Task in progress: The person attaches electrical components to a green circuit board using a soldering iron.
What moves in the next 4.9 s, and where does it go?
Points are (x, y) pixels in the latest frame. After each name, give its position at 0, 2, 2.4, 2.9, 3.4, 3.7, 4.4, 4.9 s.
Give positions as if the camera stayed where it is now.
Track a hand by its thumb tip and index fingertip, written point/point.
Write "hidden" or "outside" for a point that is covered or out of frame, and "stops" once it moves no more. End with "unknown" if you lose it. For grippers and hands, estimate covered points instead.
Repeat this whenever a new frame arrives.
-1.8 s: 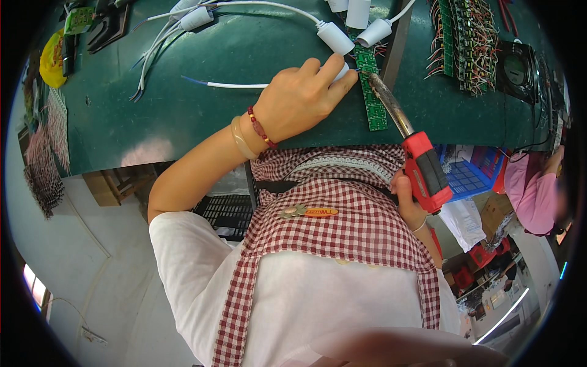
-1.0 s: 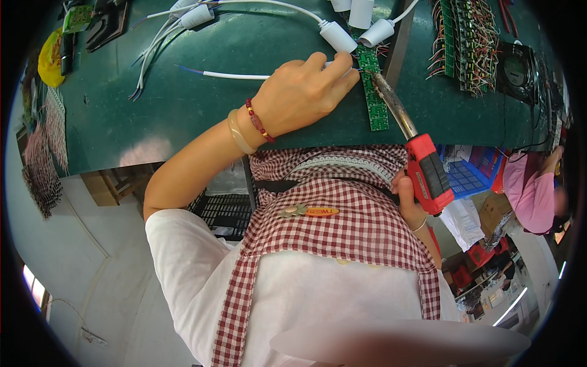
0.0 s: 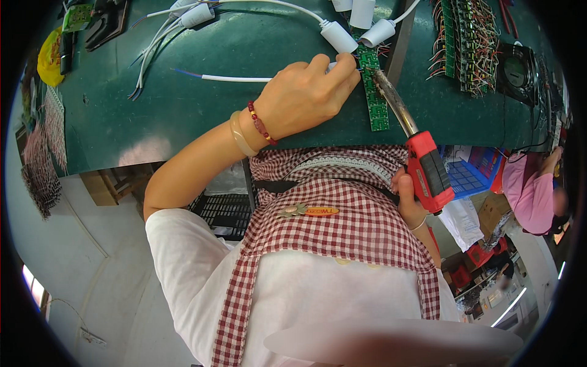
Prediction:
red soldering gun: (422, 150) (424, 152) (427, 152) (430, 151) (447, 149) (452, 152) (443, 158) (436, 162)
white lamp socket with cable: (333, 67) (332, 67) (333, 67) (332, 67) (355, 60) (371, 56) (374, 52) (374, 52)
white lamp socket with cable: (196, 16) (196, 16) (196, 16) (196, 16) (196, 16) (196, 16) (220, 51) (342, 85)
left hand: (331, 85)/(351, 71) (331, 84)/(350, 70) (331, 84)/(350, 70) (330, 83)/(349, 69) (346, 56)/(368, 41) (366, 41)/(387, 28) (220, 60)/(216, 36) (333, 93)/(350, 75)
right hand: (399, 176)/(402, 160) (400, 178)/(406, 158) (401, 179)/(408, 157) (405, 177)/(411, 155) (419, 171)/(424, 150) (424, 173)/(429, 152) unknown

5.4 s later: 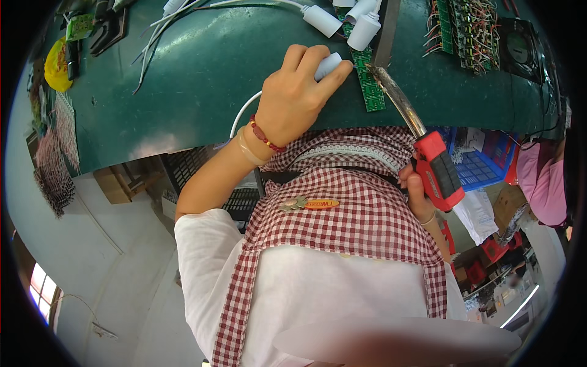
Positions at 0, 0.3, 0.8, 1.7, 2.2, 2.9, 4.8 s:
right hand: (407, 177)/(413, 151) (404, 172)/(411, 146) (403, 170)/(408, 148) (405, 173)/(412, 148) (404, 172)/(413, 147) (404, 172)/(411, 149) (403, 172)/(401, 168)

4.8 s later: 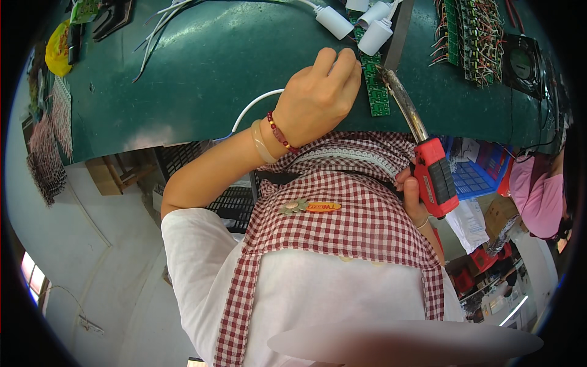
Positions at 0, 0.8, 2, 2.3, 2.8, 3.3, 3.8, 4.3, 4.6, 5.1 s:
red soldering gun: (430, 155) (433, 154) (444, 151) (449, 155) (449, 147) (446, 122) (441, 120) (453, 110) (474, 130) (473, 141)
white lamp socket with cable: hidden hidden hidden hidden (382, 172) (384, 149) (375, 148) (369, 152) (365, 145) (334, 90)
right hand: (402, 178)/(400, 174) (404, 180)/(412, 155) (416, 174)/(423, 152) (420, 177)/(427, 154) (393, 182)/(411, 143) (399, 145)/(401, 139) (392, 147)/(406, 123) (393, 146)/(415, 115) (396, 147)/(428, 119) (439, 158)/(446, 133)

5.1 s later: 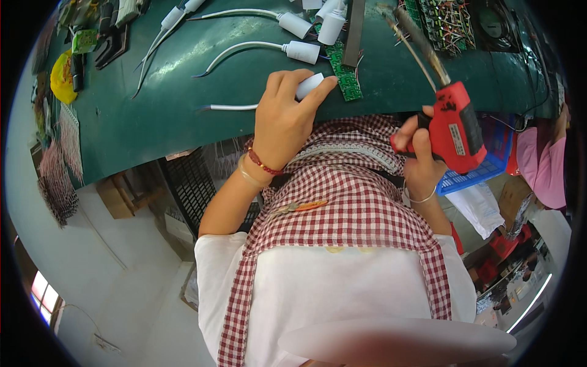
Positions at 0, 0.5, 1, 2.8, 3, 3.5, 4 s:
red soldering gun: (452, 106) (417, 131) (415, 133) (419, 139) stops
white lamp socket with cable: (309, 86) (307, 75) (312, 76) hidden (312, 74) stops
left hand: (314, 97)/(330, 79) (308, 86)/(325, 69) (309, 89)/(329, 72) unknown
right hand: (421, 129)/(424, 105) (402, 161)/(403, 140) (399, 159)/(396, 156) (402, 165)/(404, 143) stops

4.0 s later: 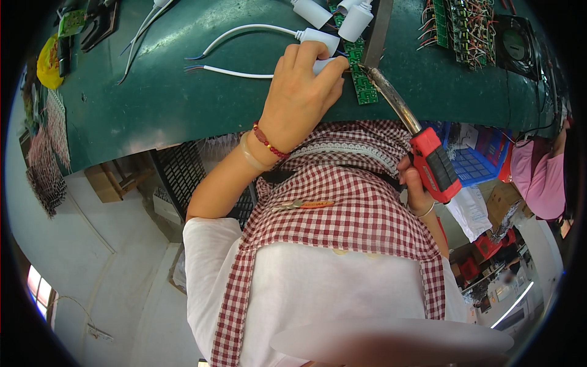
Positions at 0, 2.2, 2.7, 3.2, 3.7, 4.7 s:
right hand: (405, 172)/(411, 143) (405, 170)/(407, 153) (402, 168)/(401, 161) (405, 171)/(410, 147) (405, 168)/(404, 152) (405, 167)/(403, 156)

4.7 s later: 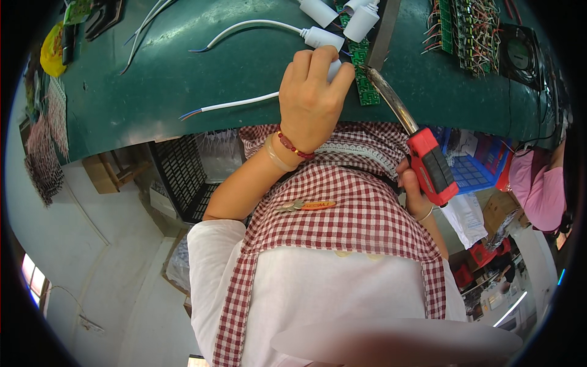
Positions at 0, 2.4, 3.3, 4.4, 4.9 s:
red soldering gun: (423, 146) (419, 148) (422, 149) (427, 152) (434, 150)
left hand: (339, 75)/(346, 69) (336, 75)/(345, 68) (335, 74)/(345, 67) (335, 82)/(337, 59) (352, 80)/(338, 68)
right hand: (406, 171)/(403, 160) (400, 172)/(400, 162) (403, 174)/(401, 160) (401, 175)/(405, 159) (408, 174)/(416, 148)

